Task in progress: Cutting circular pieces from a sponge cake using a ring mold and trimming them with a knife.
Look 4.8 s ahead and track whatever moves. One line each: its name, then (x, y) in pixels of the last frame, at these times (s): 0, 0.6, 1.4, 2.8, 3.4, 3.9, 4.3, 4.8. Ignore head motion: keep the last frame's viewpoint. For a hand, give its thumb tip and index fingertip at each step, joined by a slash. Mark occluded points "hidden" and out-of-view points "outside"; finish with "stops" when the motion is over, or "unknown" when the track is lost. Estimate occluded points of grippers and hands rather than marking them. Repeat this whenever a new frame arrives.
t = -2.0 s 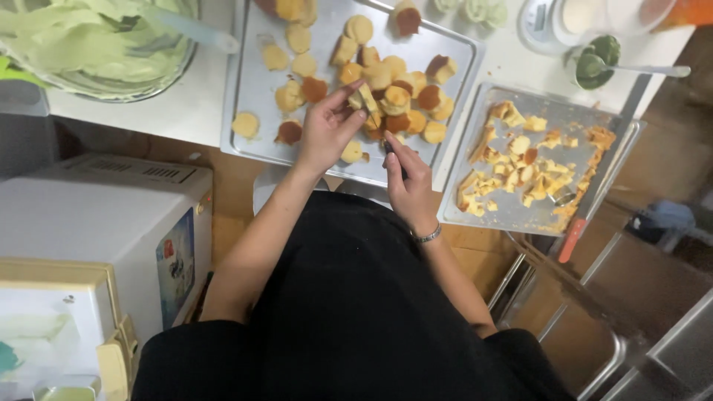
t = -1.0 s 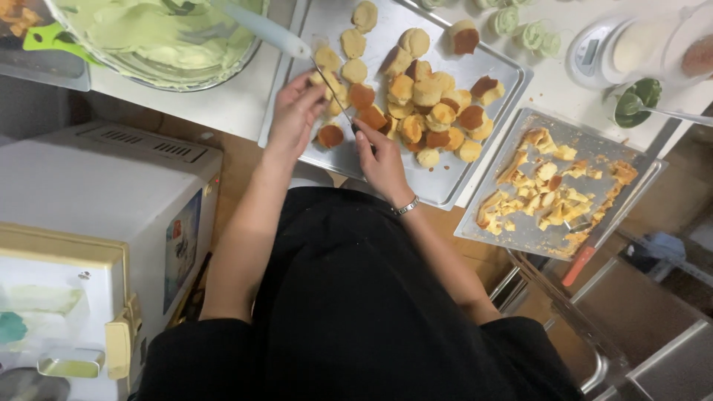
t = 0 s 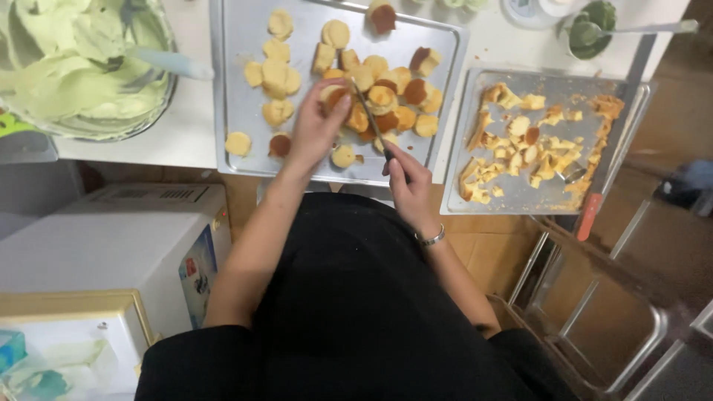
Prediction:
small black-handled knife: (372, 123) (543, 184) (588, 202) (573, 193) (516, 174) (378, 135) (309, 132) (306, 112)
round sponge cake piece with browned top: (334, 96) (499, 130) (524, 162) (522, 163) (474, 118) (358, 100) (297, 101) (282, 101)
left hand: (351, 104)/(342, 81) (537, 151)/(542, 123) (575, 186)/(580, 165) (569, 185)/(568, 164) (509, 140)/(513, 108) (363, 121)/(357, 92) (283, 114)/(285, 93) (286, 117)/(270, 89)
right hand: (392, 161)/(386, 143) (540, 214)/(549, 194) (581, 227)/(590, 210) (565, 221)/(565, 207) (520, 201)/(523, 181) (390, 157)/(387, 138) (329, 156)/(324, 137) (326, 141)/(321, 125)

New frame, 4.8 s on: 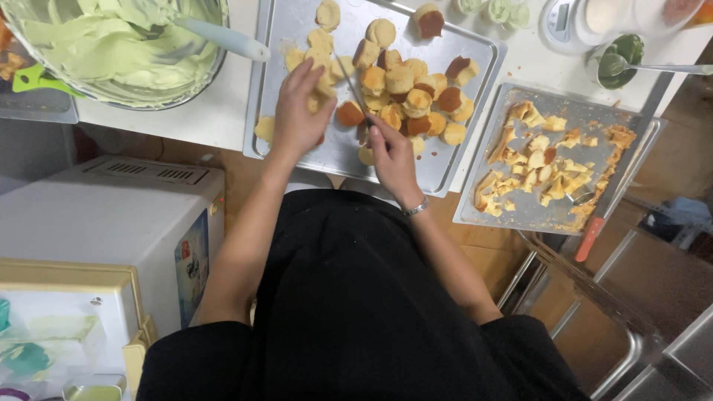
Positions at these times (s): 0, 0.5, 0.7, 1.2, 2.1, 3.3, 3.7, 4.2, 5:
small black-handled knife: (356, 97) (408, 117) (413, 138) (464, 150) (518, 167) (579, 219) (581, 216) (572, 205) (439, 131)
round sponge cake piece with orange-brown top: (350, 114) (352, 103) (375, 92) (425, 102) (477, 116) (536, 187) (541, 195) (532, 157) (418, 100)
left hand: (336, 99)/(326, 69) (375, 108)/(359, 95) (388, 93)/(388, 67) (444, 113)/(447, 90) (507, 133)/(518, 108) (574, 206)/(578, 189) (583, 213)/(583, 196) (568, 178)/(576, 156) (425, 121)/(431, 97)
right hand: (372, 129)/(368, 113) (420, 159)/(416, 144) (420, 166)/(418, 147) (468, 175)/(472, 155) (515, 193)/(524, 176) (570, 239)/(579, 226) (572, 240)/(576, 226) (564, 234)/(568, 218) (447, 163)/(447, 141)

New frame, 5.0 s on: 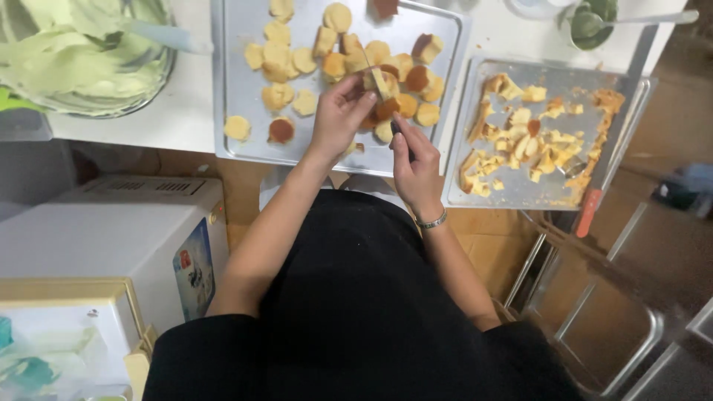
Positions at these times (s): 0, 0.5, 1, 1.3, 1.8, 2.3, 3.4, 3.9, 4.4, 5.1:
small black-handled knife: (384, 102) (351, 107) (343, 99) (342, 97) (342, 97) (344, 97) (331, 88) (300, 84) (313, 84) (421, 114)
round sponge cake piece with orange-brown top: (377, 81) (334, 75) (326, 74) (324, 73) (326, 69) (330, 69) (320, 68) (294, 71) (281, 60) hidden
round sponge cake piece with dark brown top: (281, 130) (281, 130) (281, 130) (281, 130) (281, 130) (281, 130) (281, 130) hidden hidden (384, 105)
left hand: (373, 96)/(377, 70) (322, 80)/(326, 55) (310, 77)/(320, 58) (319, 83)/(320, 56) (325, 83)/(321, 51) (329, 84)/(326, 54) (320, 80)/(318, 57) (288, 82)/(292, 67) (279, 113)/(260, 89) (403, 100)/(411, 75)
right hand: (396, 135)/(395, 113) (364, 135)/(361, 115) (363, 138)/(358, 116) (361, 135)/(357, 114) (360, 134)/(355, 114) (359, 130)/(355, 108) (349, 122)/(346, 103) (319, 116)/(314, 100) (332, 117)/(329, 105) (434, 156)/(423, 139)

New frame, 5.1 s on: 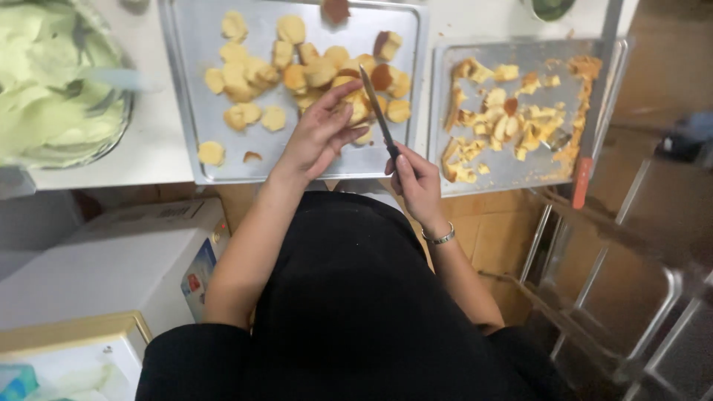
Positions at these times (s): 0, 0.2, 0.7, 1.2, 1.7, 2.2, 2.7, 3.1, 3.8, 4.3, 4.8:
small black-handled knife: (380, 118) (448, 129) (519, 167) (535, 168) (543, 172) (547, 175) (547, 172) (560, 150) (578, 133) (566, 104) (325, 82)
round sponge cake piece with dark brown top: (350, 111) (433, 113) (526, 131) (550, 132) (563, 136) (567, 137) (561, 141) (547, 145) (513, 116) (426, 105) (212, 49)
left hand: (353, 111)/(359, 84) (424, 127)/(426, 99) (505, 139)/(518, 119) (531, 139)/(540, 119) (540, 139)/(552, 124) (546, 140)/(556, 124) (543, 148)/(552, 134) (539, 152)/(538, 144) (511, 108)/(511, 100) (416, 95)/(425, 84) (236, 82)/(237, 30)
right hand: (399, 157)/(387, 142) (459, 169)/(455, 149) (524, 196)/(532, 177) (536, 196)/(544, 177) (545, 200)/(553, 182) (546, 199)/(557, 180) (547, 200)/(558, 182) (554, 186)/(563, 170) (563, 165)/(562, 149) (547, 142)/(539, 130) (340, 121)/(339, 94)

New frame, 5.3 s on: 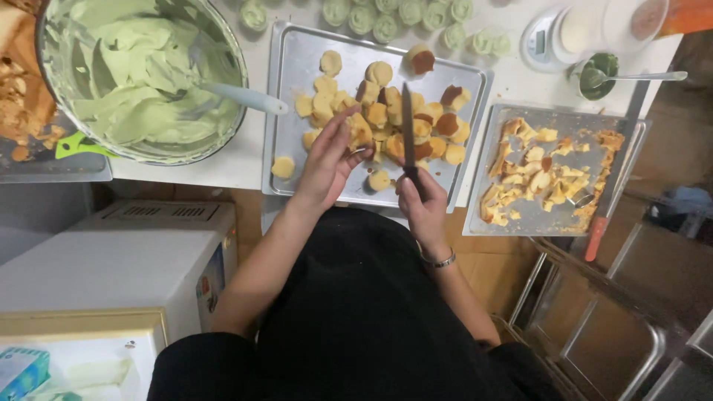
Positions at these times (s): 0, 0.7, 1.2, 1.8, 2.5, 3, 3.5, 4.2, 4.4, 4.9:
small black-handled knife: (408, 139) (382, 111) (432, 104) (565, 171) (582, 187) (469, 184) (431, 177) (381, 163) (371, 162) (356, 163)
round sponge cake piece with dark brown top: (356, 131) (350, 144) (381, 149) (490, 186) (527, 189) (459, 157) (420, 146) (371, 146) (360, 144) (345, 144)
left hand: (345, 130)/(358, 112) (354, 154)/(356, 139) (386, 159)/(387, 138) (487, 191)/(490, 168) (525, 199)/(525, 175) (455, 167)/(453, 141) (417, 159)/(412, 135) (367, 153)/(366, 137) (355, 151)/(355, 135) (342, 153)/(343, 139)
right hand: (407, 179)/(399, 163) (358, 151)/(366, 135) (395, 153)/(401, 137) (505, 198)/(520, 186) (578, 220)/(570, 195) (484, 217)/(475, 196) (448, 210)/(442, 189) (399, 191)/(393, 172) (394, 194)/(388, 174) (371, 179)/(364, 163)

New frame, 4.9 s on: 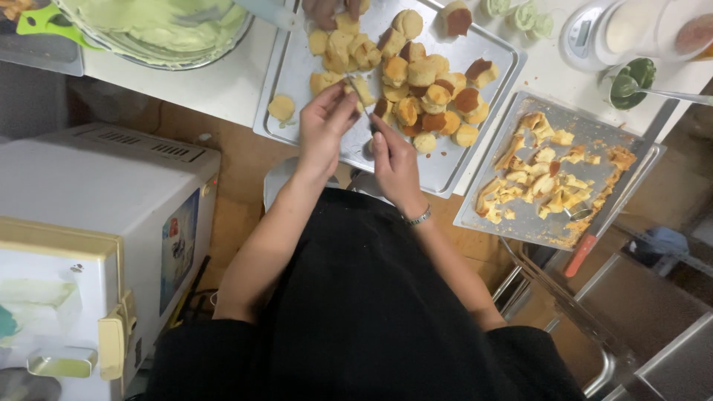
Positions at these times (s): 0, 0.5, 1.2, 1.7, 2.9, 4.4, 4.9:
small black-handled knife: (365, 111) (343, 117) (374, 114) (455, 130) (581, 238) (582, 241) (588, 239)
round sponge cake piece with dark brown top: (356, 89) (324, 93) (328, 89) hidden hidden hidden hidden
round sponge cake piece with brown crust: (383, 109) (383, 109) (383, 109) (402, 117) (605, 209) (598, 213) (594, 226)
left hand: (352, 97)/(355, 83) (320, 91)/(327, 87) (336, 93)/(330, 72) (401, 129)/(402, 99) (592, 214)/(608, 191) (588, 218)/(592, 200) (589, 231)/(589, 212)
right hand: (377, 134)/(373, 114) (355, 137)/(351, 122) (377, 138)/(372, 127) (455, 167)/(445, 155) (571, 268)/(582, 253) (571, 267)/(583, 253) (578, 265)/(588, 251)

